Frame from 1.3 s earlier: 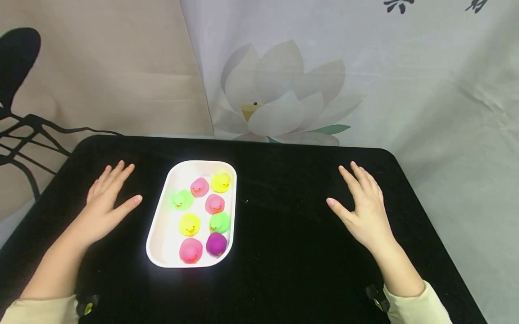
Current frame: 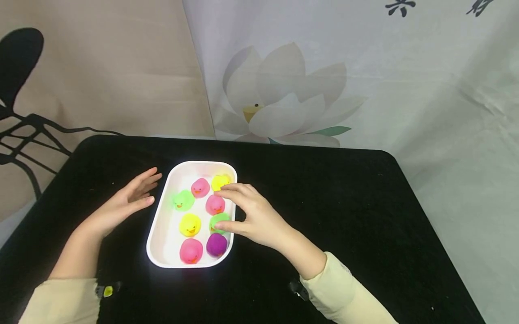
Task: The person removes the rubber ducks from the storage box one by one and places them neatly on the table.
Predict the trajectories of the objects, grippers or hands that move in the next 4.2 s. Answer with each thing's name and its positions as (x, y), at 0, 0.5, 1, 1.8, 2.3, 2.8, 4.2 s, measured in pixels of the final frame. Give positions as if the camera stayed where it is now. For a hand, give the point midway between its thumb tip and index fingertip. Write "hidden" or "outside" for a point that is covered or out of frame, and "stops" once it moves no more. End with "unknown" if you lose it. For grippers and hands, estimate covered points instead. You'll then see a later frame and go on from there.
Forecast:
yellow rubber duck: (191, 225) (191, 225) (191, 225) (191, 226) (191, 226) (190, 221) (242, 187)
left hand: (152, 184) (160, 189) (163, 194) stops
right hand: (212, 212) (189, 218) (184, 221) (183, 228) (184, 225) (184, 220) (240, 187)

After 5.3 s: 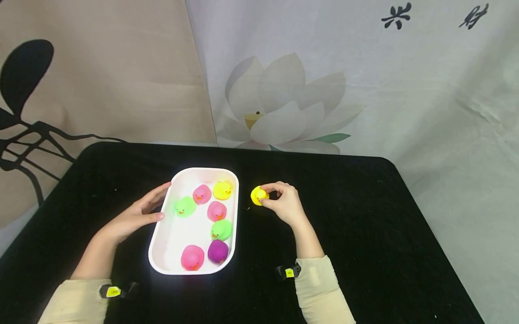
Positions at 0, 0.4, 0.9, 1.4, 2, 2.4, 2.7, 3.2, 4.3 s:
right hand: (257, 194) (257, 196) (257, 197) (256, 192) (241, 192) (222, 208) (207, 222) (194, 241) (184, 260)

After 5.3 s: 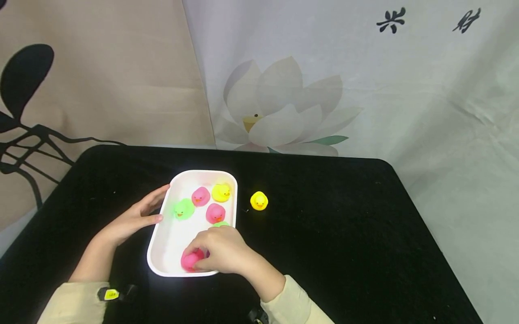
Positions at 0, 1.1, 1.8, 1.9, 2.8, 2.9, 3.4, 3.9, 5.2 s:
pink rubber duck: (192, 259) (200, 234) (230, 209) (238, 204) (278, 191) (279, 191) (283, 195) (280, 199) (279, 201)
right hand: (183, 263) (194, 237) (225, 212) (234, 207) (275, 192) (277, 192) (281, 195) (277, 200) (276, 200)

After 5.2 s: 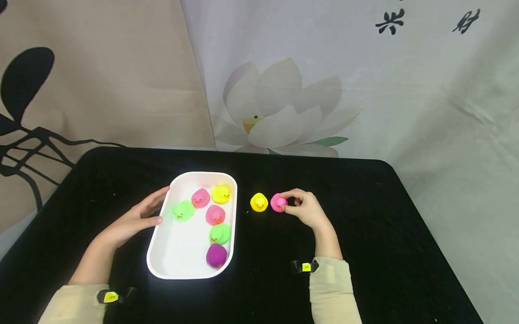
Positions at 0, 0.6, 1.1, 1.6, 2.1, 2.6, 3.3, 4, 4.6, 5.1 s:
right hand: (276, 202) (276, 194) (261, 199) (242, 210) (226, 223) (214, 236) (208, 250) (208, 257) (207, 256) (206, 252)

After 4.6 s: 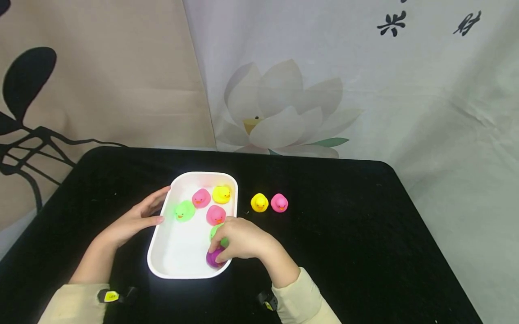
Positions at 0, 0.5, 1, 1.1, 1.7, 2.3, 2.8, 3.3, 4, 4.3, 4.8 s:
purple rubber duck: (217, 257) (214, 253) (212, 249) (212, 249) (218, 235) (246, 214) (270, 202) (289, 197) (300, 199) (300, 202) (299, 204)
right hand: (206, 256) (206, 252) (206, 247) (206, 246) (213, 236) (241, 214) (265, 202) (285, 196) (296, 197) (296, 199) (294, 202)

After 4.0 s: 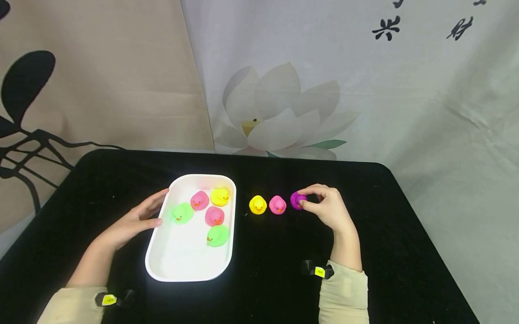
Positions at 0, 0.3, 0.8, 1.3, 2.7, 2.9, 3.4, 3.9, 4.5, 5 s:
right hand: (294, 198) (294, 201) (292, 203) (291, 206) (285, 193) (277, 193) (251, 203) (227, 217) (212, 230) (210, 231)

